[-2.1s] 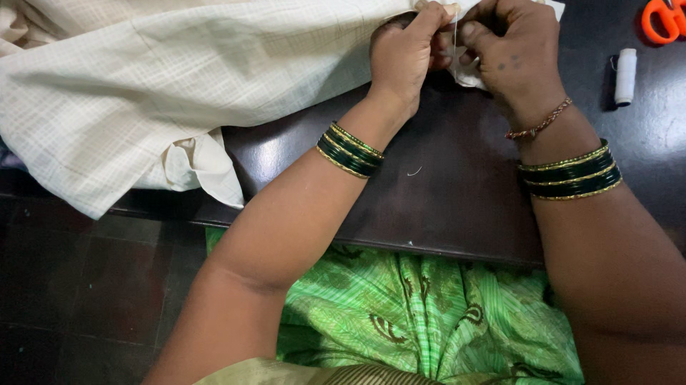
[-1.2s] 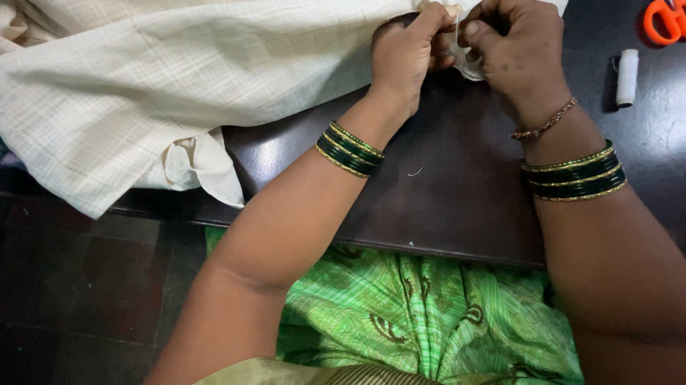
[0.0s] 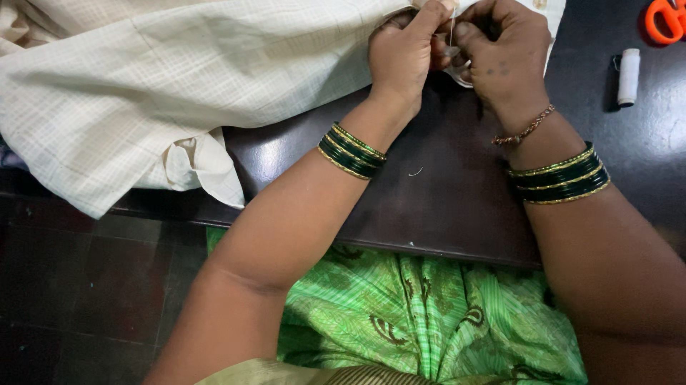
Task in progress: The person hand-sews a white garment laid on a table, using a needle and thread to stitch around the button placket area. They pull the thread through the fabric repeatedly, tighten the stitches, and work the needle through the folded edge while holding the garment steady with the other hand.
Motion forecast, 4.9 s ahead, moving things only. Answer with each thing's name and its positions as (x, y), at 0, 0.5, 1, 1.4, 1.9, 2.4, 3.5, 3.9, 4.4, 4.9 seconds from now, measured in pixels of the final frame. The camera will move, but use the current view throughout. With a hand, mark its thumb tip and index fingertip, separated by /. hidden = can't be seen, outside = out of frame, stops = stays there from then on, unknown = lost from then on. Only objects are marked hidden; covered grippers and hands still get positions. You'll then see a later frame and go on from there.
sewing needle with white thread: (451, 35) (448, 34) (452, 31) (451, 32) (452, 28) (451, 31) (455, 34) (452, 30) (455, 12) (451, 14)
right hand: (458, 23)/(460, 23) (462, 26)/(458, 23) (468, 25)/(463, 24) (467, 25)/(463, 21) (467, 24)/(463, 13) (458, 40)/(451, 35) (459, 28)/(454, 21) (463, 29)/(463, 23) (463, 10)/(456, 5) (457, 14)/(457, 21)

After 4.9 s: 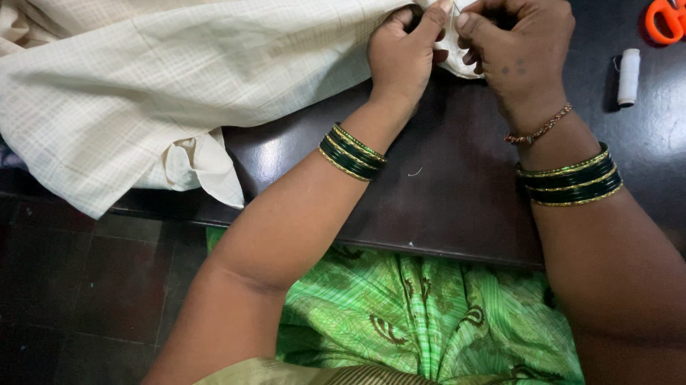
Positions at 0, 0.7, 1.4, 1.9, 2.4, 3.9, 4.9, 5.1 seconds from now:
sewing needle with white thread: (457, 11) (457, 11) (472, 13) hidden hidden (462, 25) stops
right hand: (463, 11)/(463, 18) (468, 12)/(464, 17) (488, 5)/(480, 22) (455, 12)/(460, 10) (471, 12)/(471, 19) (494, 2)/(490, 18) (486, 9)/(478, 17) (489, 3)/(479, 21)

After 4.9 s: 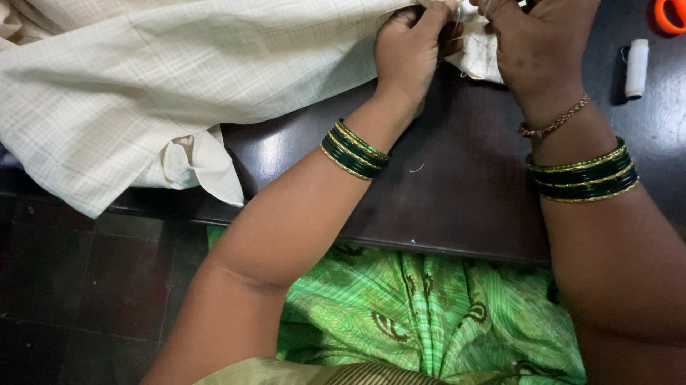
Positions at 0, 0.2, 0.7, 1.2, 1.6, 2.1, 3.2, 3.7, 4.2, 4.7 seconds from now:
sewing needle with white thread: (463, 15) (464, 15) (465, 13) (476, 20) (478, 8) (471, 12) (466, 17) stops
right hand: (489, 1)/(481, 9) outside/(482, 14) outside outside/(477, 6) outside/(472, 6) outside/(472, 13) (479, 5)/(472, 15) (478, 6)/(470, 20) (484, 4)/(478, 18) (483, 1)/(479, 22)

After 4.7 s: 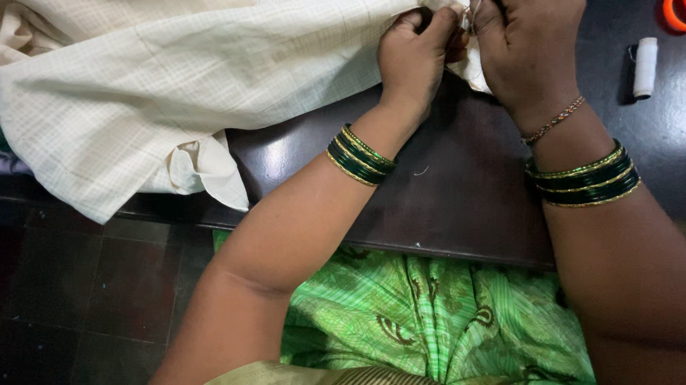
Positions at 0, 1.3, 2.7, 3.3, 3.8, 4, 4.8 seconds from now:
sewing needle with white thread: (469, 17) (469, 5) (465, 16) (453, 20) (460, 20) stops
left hand: (452, 7)/(457, 24) (456, 3)/(463, 22) outside/(455, 11) outside/(454, 11) (451, 1)/(465, 16) (454, 2)/(466, 19) outside/(476, 17)
right hand: (485, 1)/(481, 21) (488, 7)/(483, 9) (495, 1)/(496, 10) (476, 10)/(469, 6) (470, 6)/(465, 3) (473, 11)/(474, 0) (480, 6)/outside

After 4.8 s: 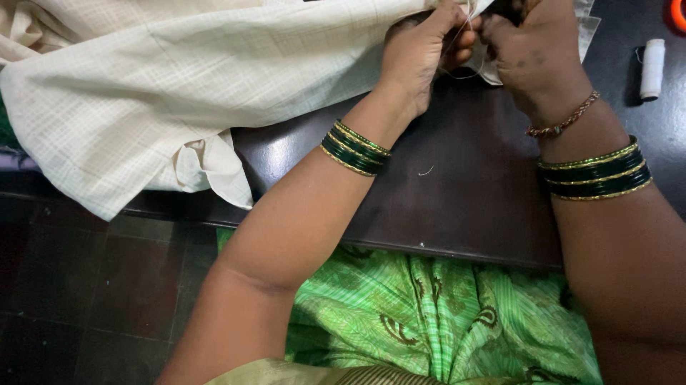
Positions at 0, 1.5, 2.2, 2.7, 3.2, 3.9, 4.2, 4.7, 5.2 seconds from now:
sewing needle with white thread: (465, 26) (461, 30) (467, 34) (468, 32) (475, 36) (483, 33) (460, 24) (462, 25) (472, 28)
left hand: (459, 4)/(477, 24) outside/(461, 18) outside/(459, 19) outside/(459, 24) outside/(458, 22) outside/(464, 26) outside/(457, 22) outside/(462, 25) (465, 13)/(464, 19)
right hand: (481, 14)/(479, 5) (480, 35)/(464, 23) (487, 40)/(476, 23) (486, 17)/(485, 11) (490, 7)/(482, 4) (494, 17)/(481, 11) (471, 19)/(467, 25) (466, 22)/(463, 23) (482, 12)/(481, 32)

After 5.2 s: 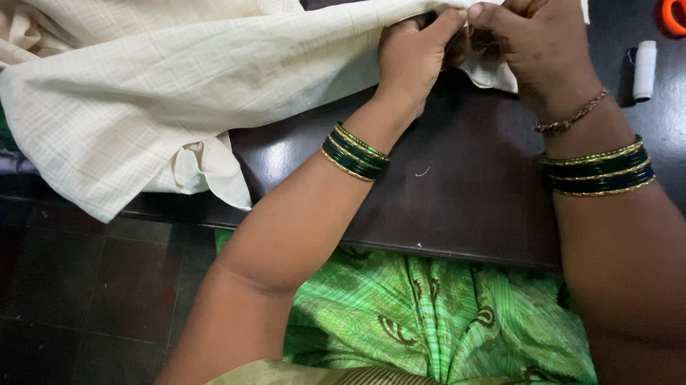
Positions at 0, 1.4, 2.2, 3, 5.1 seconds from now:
sewing needle with white thread: (468, 27) (475, 30) (482, 28) (481, 28) (473, 51)
left hand: (460, 12)/(459, 17) (456, 0)/(452, 6) (469, 25)/(481, 5) (468, 15)/(470, 6) unknown
right hand: (477, 10)/(477, 31) (482, 15)/(479, 26) (494, 11)/(495, 9) outside/(488, 24) (496, 46)/(494, 57)

